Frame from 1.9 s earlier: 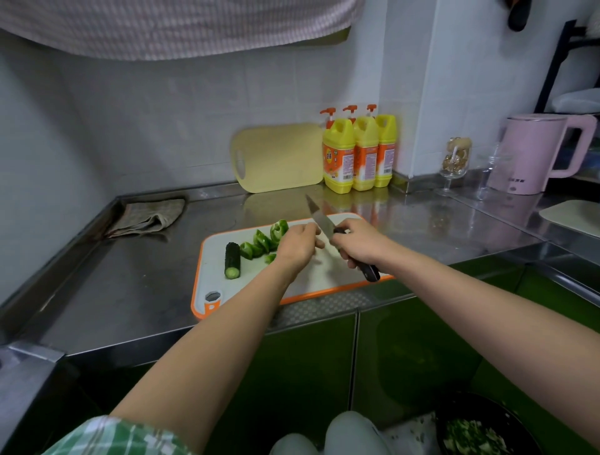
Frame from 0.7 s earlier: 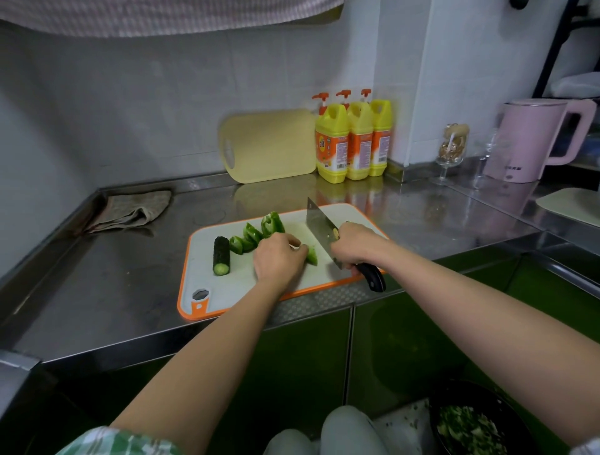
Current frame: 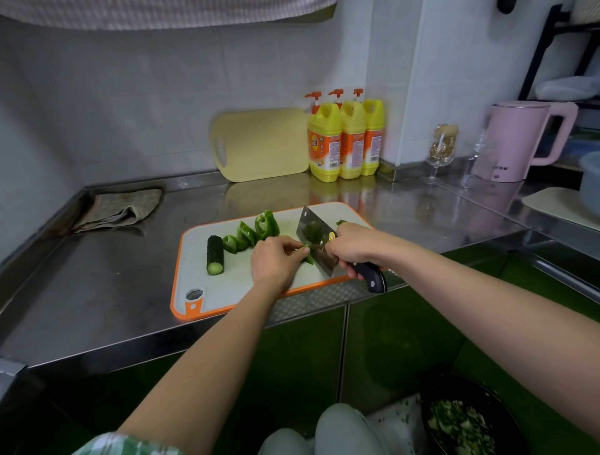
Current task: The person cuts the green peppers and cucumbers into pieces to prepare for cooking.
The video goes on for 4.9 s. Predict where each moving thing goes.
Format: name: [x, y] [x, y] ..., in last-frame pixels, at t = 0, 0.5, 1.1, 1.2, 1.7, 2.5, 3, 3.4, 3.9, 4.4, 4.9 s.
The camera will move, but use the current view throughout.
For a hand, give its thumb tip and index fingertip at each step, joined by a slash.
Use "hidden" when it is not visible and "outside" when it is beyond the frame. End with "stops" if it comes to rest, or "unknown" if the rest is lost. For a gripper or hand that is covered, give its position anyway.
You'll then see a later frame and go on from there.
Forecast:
cleaver with black handle: [322, 240] [312, 235] [316, 236] [317, 236] [317, 240] [314, 236] [305, 235] [314, 226] [309, 235] [304, 233] [308, 227]
left hand: [309, 245]/[304, 246] [304, 249]/[301, 249] [299, 246]/[299, 254] [299, 246]/[298, 254] [300, 246]/[299, 254] [299, 244]/[298, 252] [300, 248]/[299, 254] [298, 249]/[298, 255] [294, 252]/[297, 259] [295, 250]/[299, 255] [299, 247]/[300, 253]
right hand: [336, 249]/[339, 263] [324, 250]/[325, 257] [330, 248]/[332, 256] [331, 247]/[332, 255] [331, 253]/[331, 265] [328, 247]/[330, 256] [319, 252]/[320, 258] [325, 240]/[327, 249] [319, 247]/[322, 258] [316, 250]/[317, 255] [321, 242]/[320, 251]

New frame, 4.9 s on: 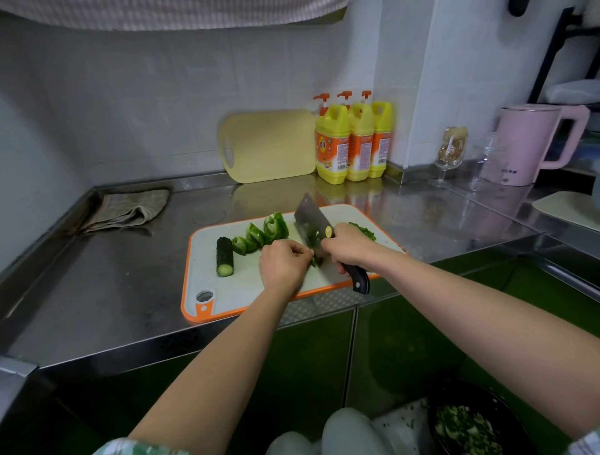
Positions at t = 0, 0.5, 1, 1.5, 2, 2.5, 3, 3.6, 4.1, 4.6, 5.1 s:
cleaver with black handle: [319, 230] [349, 215] [343, 228] [336, 238] [330, 229] [326, 239] [329, 239] [327, 234] [323, 234] [326, 240] [322, 231]
left hand: [309, 249]/[310, 256] [303, 256]/[325, 240] [323, 256]/[317, 248] [321, 251]/[318, 248] [320, 253]/[318, 247] [320, 253]/[319, 251] [316, 253]/[318, 253] [316, 253]/[316, 254] [317, 256]/[316, 247] [312, 255]/[307, 255] [315, 254]/[308, 255]
right hand: [331, 245]/[331, 254] [356, 229]/[356, 231] [353, 239]/[356, 243] [352, 247]/[357, 254] [345, 239]/[348, 246] [342, 250]/[344, 258] [350, 251]/[351, 261] [344, 247]/[346, 255] [337, 247]/[337, 254] [342, 252]/[343, 261] [335, 243]/[338, 252]

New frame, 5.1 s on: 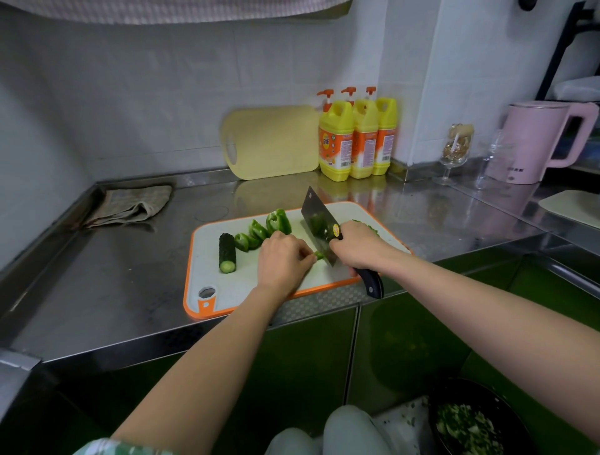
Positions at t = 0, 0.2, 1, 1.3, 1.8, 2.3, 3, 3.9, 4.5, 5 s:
cleaver with black handle: [325, 228] [324, 232] [324, 231] [318, 236] [328, 227] [321, 237] [356, 235] [328, 227] [319, 237] [306, 229]
left hand: [317, 252]/[311, 253] [317, 252]/[311, 253] [312, 253]/[312, 254] [311, 251]/[311, 251] [304, 259]/[313, 249] [305, 251]/[304, 254] [289, 253]/[288, 237] [320, 226]/[327, 236] [307, 231]/[316, 239] [294, 219]/[298, 233]
right hand: [338, 241]/[341, 250] [339, 244]/[343, 252] [340, 242]/[344, 250] [333, 250]/[336, 257] [343, 240]/[342, 245] [337, 250]/[338, 258] [370, 244]/[369, 251] [330, 251]/[339, 241] [335, 233]/[323, 222] [326, 223]/[328, 224]

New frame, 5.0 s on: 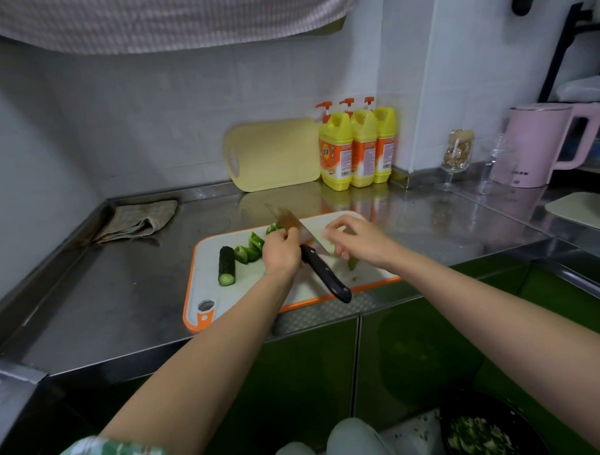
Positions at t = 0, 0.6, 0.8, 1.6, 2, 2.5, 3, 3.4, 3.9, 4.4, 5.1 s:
cleaver with black handle: [303, 241] [368, 214] [368, 218] [351, 242] [344, 245] [339, 240] [332, 242] [336, 247] [334, 242] [336, 240] [329, 246]
green pepper piece: hidden [353, 255] [345, 248] [322, 262] [328, 264] [329, 266] [328, 268] [328, 267] [327, 268] [325, 269] hidden
left hand: [291, 231]/[295, 245] [356, 260]/[343, 258] [342, 249]/[334, 250] [322, 260]/[315, 264] [325, 264]/[324, 264] [325, 266]/[327, 260] [320, 270]/[321, 254] [323, 267]/[317, 253] [314, 266]/[317, 252] [320, 268]/[317, 253] [318, 264]/[319, 273]
right hand: [321, 235]/[324, 235] [377, 226]/[380, 231] [377, 230]/[382, 237] [366, 246]/[368, 251] [353, 247]/[360, 253] [350, 247]/[350, 251] [344, 252]/[346, 255] [346, 252]/[350, 259] [344, 250]/[348, 255] [346, 247]/[349, 254] [341, 256]/[343, 262]

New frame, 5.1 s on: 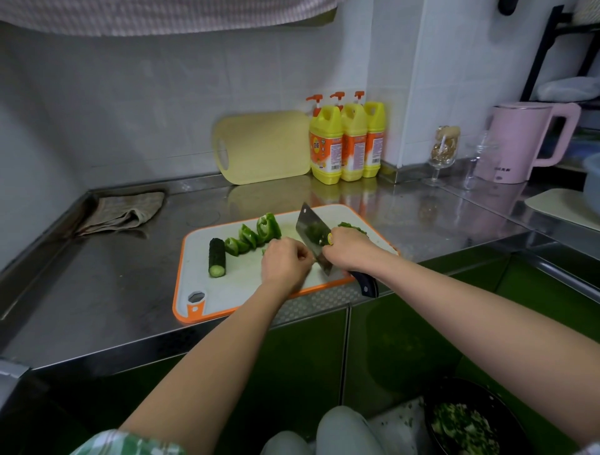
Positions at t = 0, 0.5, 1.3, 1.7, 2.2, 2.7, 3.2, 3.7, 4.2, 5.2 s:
cleaver with black handle: [320, 237] [322, 247] [335, 235] [325, 234] [323, 244] [318, 233] [319, 243] [318, 235] [316, 245] [338, 219]
small pale green pepper piece: [263, 251] [281, 254] [308, 259] [308, 257] [311, 257] [306, 258] [309, 260] [305, 263] [305, 262] [303, 258]
left hand: [309, 256]/[310, 264] [280, 249]/[276, 237] [307, 262]/[302, 248] [306, 254]/[302, 249] [311, 253]/[306, 250] [305, 257]/[303, 253] [305, 258]/[305, 256] [305, 259]/[303, 259] [306, 258]/[302, 259] [302, 262]/[312, 251]
right hand: [332, 247]/[334, 253] [334, 252]/[337, 263] [348, 242]/[351, 246] [338, 241]/[343, 247] [333, 251]/[337, 256] [330, 240]/[334, 245] [328, 251]/[332, 256] [328, 242]/[331, 248] [325, 251]/[329, 255] [348, 228]/[347, 232]

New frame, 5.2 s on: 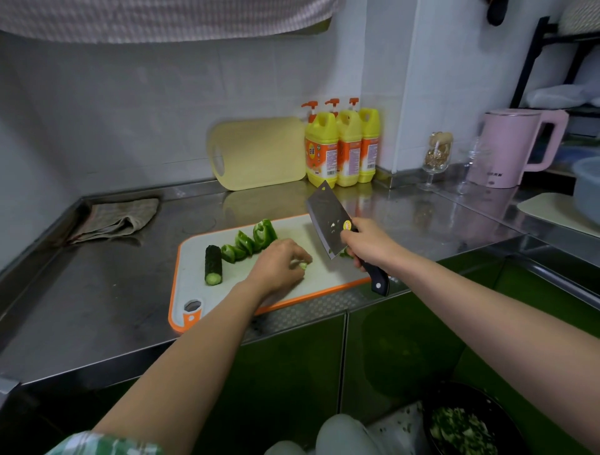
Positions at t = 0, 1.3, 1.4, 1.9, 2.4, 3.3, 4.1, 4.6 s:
cleaver with black handle: [336, 225] [273, 267] [270, 265] [290, 236] [324, 242] [331, 235] [350, 235] [332, 248]
left hand: [299, 269]/[310, 257] [250, 250]/[254, 264] [248, 247]/[253, 264] [271, 222]/[281, 234] [288, 266]/[295, 244] [300, 274]/[307, 267] [317, 248]/[323, 244] [291, 267]/[284, 249]
right hand: [345, 234]/[344, 238] [293, 252]/[290, 241] [292, 246]/[282, 236] [301, 265]/[296, 241] [334, 251]/[339, 262] [341, 244]/[344, 255] [361, 242]/[363, 252] [341, 252]/[347, 264]

